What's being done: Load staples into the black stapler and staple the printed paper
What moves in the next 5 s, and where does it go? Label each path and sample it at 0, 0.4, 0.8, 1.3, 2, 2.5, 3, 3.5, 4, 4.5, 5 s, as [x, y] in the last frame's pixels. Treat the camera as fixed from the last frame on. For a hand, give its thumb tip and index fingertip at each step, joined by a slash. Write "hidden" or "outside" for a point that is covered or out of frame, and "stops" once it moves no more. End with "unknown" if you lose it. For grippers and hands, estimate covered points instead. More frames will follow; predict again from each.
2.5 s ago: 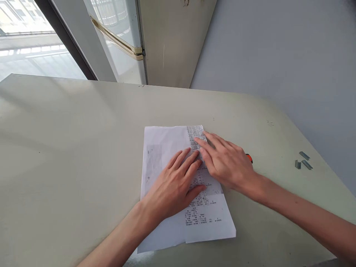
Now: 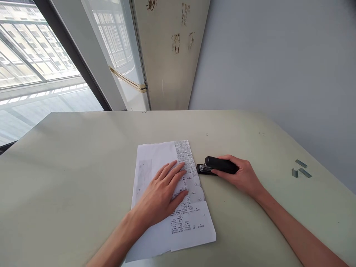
black stapler: [219, 166] [221, 161] [220, 158] [227, 153] [244, 147] [218, 161] [186, 171] [191, 170] stops
printed paper sheets: [168, 197] [168, 197] [168, 197] [196, 189] [271, 173] [265, 178] stops
left hand: [187, 192]/[190, 173] [187, 192]/[189, 173] [174, 189]/[177, 167] [172, 198]/[176, 166] [245, 177]/[247, 172] [184, 175]/[185, 178] [177, 179]/[178, 170] [176, 177]/[177, 177] [176, 177]/[176, 176] [167, 177]/[168, 174] [147, 160]/[159, 159]
right hand: [213, 170]/[215, 163] [215, 164]/[219, 157] [216, 163]/[219, 157] [222, 155]/[226, 150] [240, 150]/[243, 145] [214, 164]/[214, 156] [185, 174]/[180, 164] [205, 154]/[197, 153] [205, 155]/[196, 157] [204, 156]/[196, 156] [193, 174]/[191, 169]

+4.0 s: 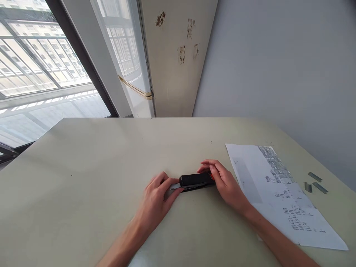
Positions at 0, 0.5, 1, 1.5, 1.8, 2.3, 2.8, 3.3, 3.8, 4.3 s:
black stapler: [196, 181] [194, 181] [197, 181] [197, 195] [200, 197] [201, 199] [200, 180] [197, 176] [175, 145] [162, 144]
short shiny staple strip: hidden hidden hidden hidden hidden hidden hidden [162, 196] [154, 194] [151, 192]
left hand: [180, 186]/[180, 185] [172, 187]/[172, 183] [152, 169]/[164, 167] [151, 170]/[166, 169] [155, 170]/[167, 169] [161, 178]/[162, 168] [169, 184]/[164, 166] [181, 192]/[181, 181] [153, 175]/[162, 172] [148, 173]/[161, 167]
right hand: [211, 165]/[201, 166] [210, 166]/[201, 165] [198, 185]/[195, 179] [197, 192]/[192, 192] [198, 188]/[190, 193] [199, 194]/[191, 194] [199, 180]/[200, 171] [197, 180]/[197, 171] [173, 148]/[174, 141] [167, 149]/[163, 143]

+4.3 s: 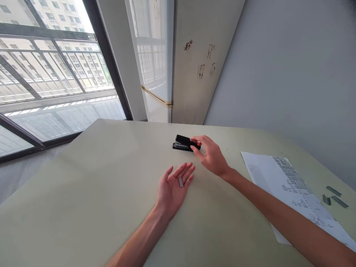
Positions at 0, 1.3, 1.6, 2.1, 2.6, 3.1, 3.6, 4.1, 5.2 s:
printed paper sheets: [290, 196] [290, 196] [290, 196] [290, 191] [264, 210] [204, 205] [196, 204] stops
long staple strip: [334, 191] [334, 191] [334, 191] [334, 191] [334, 191] [334, 191] [334, 191] [288, 163] [209, 148]
long staple strip: [340, 202] [340, 202] [340, 202] [340, 202] [340, 202] [340, 202] [340, 202] [291, 170] [207, 151]
short shiny staple strip: [181, 182] [349, 200] [352, 204] [352, 204] [352, 204] [352, 204] [348, 202] hidden hidden
left hand: [176, 166]/[186, 163] [177, 164]/[185, 160] [178, 164]/[184, 159] [179, 164]/[183, 160] [194, 169]/[199, 169] [204, 186]/[201, 168] [190, 187]/[191, 170] [191, 187]/[192, 168] [192, 190]/[196, 172]
right hand: [193, 148]/[189, 142] [343, 200]/[349, 197] [338, 208]/[339, 197] [303, 218]/[300, 195] [276, 242]/[279, 210] [194, 249]/[215, 213] [317, 208]/[350, 198] [282, 166]/[284, 162] [213, 141]/[209, 139]

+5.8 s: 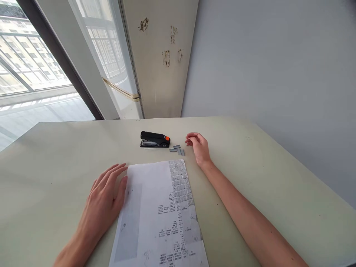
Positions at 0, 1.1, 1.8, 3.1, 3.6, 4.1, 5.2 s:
black stapler: [155, 139] [155, 139] [155, 139] [155, 139] [153, 141] [192, 155] [220, 174]
left hand: [127, 180]/[129, 169] [125, 181]/[125, 167] [128, 182]/[127, 168] [128, 182]/[128, 168] [137, 184]/[132, 168] [143, 189]/[137, 169] [186, 183]/[189, 173]
right hand: [190, 138]/[188, 137] [190, 140]/[188, 139] [190, 140]/[187, 139] [180, 140]/[177, 136] [154, 144]/[150, 139] [195, 159]/[195, 151] [235, 159]/[225, 158]

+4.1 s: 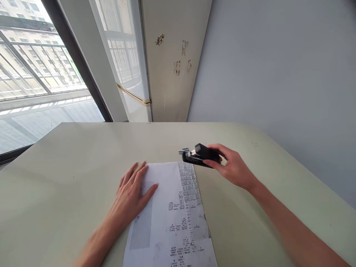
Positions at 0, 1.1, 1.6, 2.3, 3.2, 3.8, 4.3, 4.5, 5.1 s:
black stapler: [202, 156] [228, 176] stops
long staple strip: [182, 152] [182, 152] [182, 152] [182, 152] [182, 152] [182, 152] [185, 149] [185, 149] [206, 171]
left hand: [155, 185]/[149, 167] [196, 182]/[199, 173] [213, 187]/[214, 167] [214, 184]/[213, 176] [213, 178]/[211, 176] [202, 172]/[196, 163] [185, 149]/[182, 152] [187, 148]/[183, 150] [206, 170]/[205, 170]
right hand: [205, 159]/[205, 152] [244, 162]/[233, 161] [244, 162]/[232, 162] [243, 162]/[231, 165] [241, 165]/[229, 172] stops

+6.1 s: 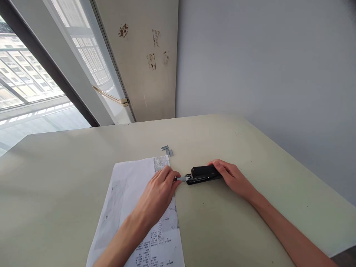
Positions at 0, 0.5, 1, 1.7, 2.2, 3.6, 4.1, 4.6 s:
black stapler: [204, 174] [204, 174] [203, 181] [203, 188] [202, 191] stops
printed paper sheets: [139, 214] [139, 214] [139, 214] [139, 214] [139, 214] [149, 219] [152, 216] [151, 215]
long staple strip: [181, 179] [182, 179] [189, 193] hidden hidden hidden hidden hidden
left hand: [179, 179]/[181, 180] [179, 182]/[179, 179] [189, 202]/[186, 195] [201, 198]/[191, 187] [196, 202]/[188, 186] [150, 163]/[145, 167] [146, 161]/[141, 167] [143, 160]/[138, 166]
right hand: [214, 162]/[207, 171] [214, 162]/[207, 170] [214, 164]/[205, 170] [210, 173]/[201, 175] stops

